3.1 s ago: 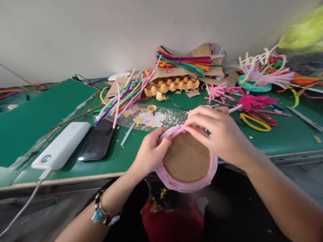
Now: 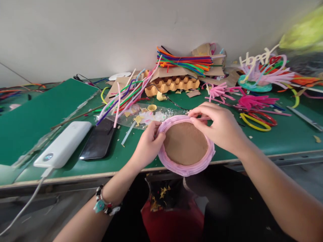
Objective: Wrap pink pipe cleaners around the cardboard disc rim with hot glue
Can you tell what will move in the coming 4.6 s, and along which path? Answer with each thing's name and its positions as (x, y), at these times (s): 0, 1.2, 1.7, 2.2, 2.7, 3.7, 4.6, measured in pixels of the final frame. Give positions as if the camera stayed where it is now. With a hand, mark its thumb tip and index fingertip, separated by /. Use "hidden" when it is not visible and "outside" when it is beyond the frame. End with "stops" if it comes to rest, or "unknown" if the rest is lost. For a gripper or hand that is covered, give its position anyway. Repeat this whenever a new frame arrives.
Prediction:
cardboard disc with pink rim: (186, 145) (193, 146) (192, 149) (194, 153) (194, 156) (192, 153) (190, 156)
left hand: (164, 133)/(166, 129) (171, 144)/(172, 147) (170, 144)/(170, 146) (171, 142)/(168, 149) (171, 148)/(164, 153) (170, 142)/(166, 148) (171, 142)/(165, 147)
right hand: (193, 119)/(189, 120) (191, 120)/(188, 123) (188, 123)/(185, 127) (187, 126)/(185, 132) (182, 130)/(183, 137) (181, 129)/(183, 132) (178, 133)/(181, 137)

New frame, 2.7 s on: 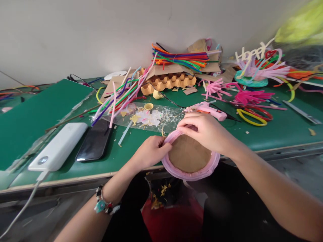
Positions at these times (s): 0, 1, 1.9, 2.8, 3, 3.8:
cardboard disc with pink rim: (190, 153) (188, 150) (187, 154) (186, 155) (187, 157) (176, 140)
left hand: (168, 146)/(161, 151) (166, 140)/(163, 146) (168, 140)/(162, 145) (171, 141)/(166, 149) (171, 140)/(169, 147) (159, 128)/(156, 136)
right hand: (179, 128)/(180, 135) (177, 127)/(180, 130) (174, 131)/(177, 134) (172, 134)/(174, 136) (179, 128)/(175, 125) (199, 124)/(198, 135)

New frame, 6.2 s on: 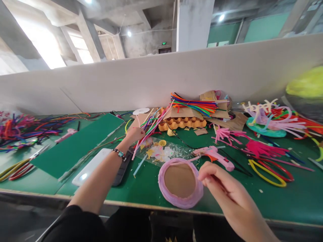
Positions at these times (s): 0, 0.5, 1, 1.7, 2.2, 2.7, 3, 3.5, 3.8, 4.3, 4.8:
light pink pipe cleaner: (134, 136) (134, 136) (134, 136) (134, 136) (130, 126) (125, 113) (130, 119) (188, 166) (237, 164) (289, 190) (272, 174)
green pipe cleaner: (145, 124) (144, 124) (145, 109) (137, 101) (149, 126) stops
right hand: (203, 174)/(198, 183) (194, 176)/(192, 187) (194, 176)/(191, 180) (191, 176)/(188, 179) (185, 185)/(179, 191) (184, 192)/(181, 200) (181, 193)/(177, 202) (197, 173)/(187, 166) (239, 167)/(230, 177) (229, 168)/(218, 170) (214, 160)/(208, 159)

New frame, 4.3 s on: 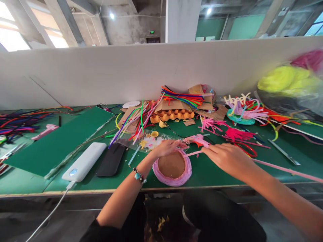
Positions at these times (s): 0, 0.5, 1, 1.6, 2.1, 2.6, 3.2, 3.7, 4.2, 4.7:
light pink pipe cleaner: (252, 161) (241, 151) (221, 140) (216, 135) (216, 133) (213, 139) (214, 142) (220, 136) (212, 150) (212, 143)
left hand: (180, 141)/(186, 148) (182, 150)/(184, 150) (182, 152)/(180, 154) (182, 150)/(180, 151) (183, 147)/(178, 151) (183, 149)/(179, 151) (185, 149)/(181, 152) (185, 145)/(180, 148) (183, 144)/(177, 147) (185, 146)/(179, 149)
right hand: (212, 149)/(203, 152) (201, 145)/(195, 145) (185, 150)/(180, 150) (185, 146)/(188, 151) (186, 146)/(184, 149) (183, 145)/(183, 152) (182, 144)/(187, 152) (186, 140)/(185, 143) (184, 142)/(183, 148) (183, 143)/(188, 150)

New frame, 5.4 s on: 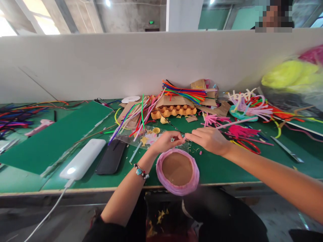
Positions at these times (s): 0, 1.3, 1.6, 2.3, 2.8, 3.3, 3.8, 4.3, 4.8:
cardboard disc with pink rim: (178, 171) (172, 175) (173, 175) (171, 179) (173, 177) (173, 177) (173, 177) (175, 179) (175, 180)
light pink pipe cleaner: (221, 127) (229, 136) (228, 142) (223, 146) (229, 184) (232, 147) (247, 120) (226, 160) (237, 135)
left hand: (189, 143)/(181, 145) (190, 150)/(181, 151) (191, 150)/(183, 151) (186, 148)/(183, 151) (192, 144)/(185, 147) (188, 142)/(185, 145) (184, 143)/(187, 144) (185, 138)/(185, 138) (185, 139)/(185, 144)
right hand: (191, 137)/(187, 139) (194, 144)/(189, 143) (193, 146)/(192, 148) (191, 149)/(192, 152) (192, 140)/(196, 146) (191, 140)/(186, 140) (191, 142)/(188, 143) (188, 136)/(191, 143) (191, 139)/(188, 141)

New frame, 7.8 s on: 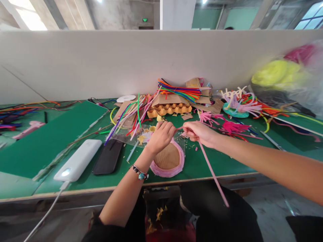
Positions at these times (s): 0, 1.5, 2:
light pink pipe cleaner: (209, 165) (217, 144) (217, 114)
right hand: (184, 126)/(186, 132) (184, 128)/(185, 136) (179, 129)/(176, 131)

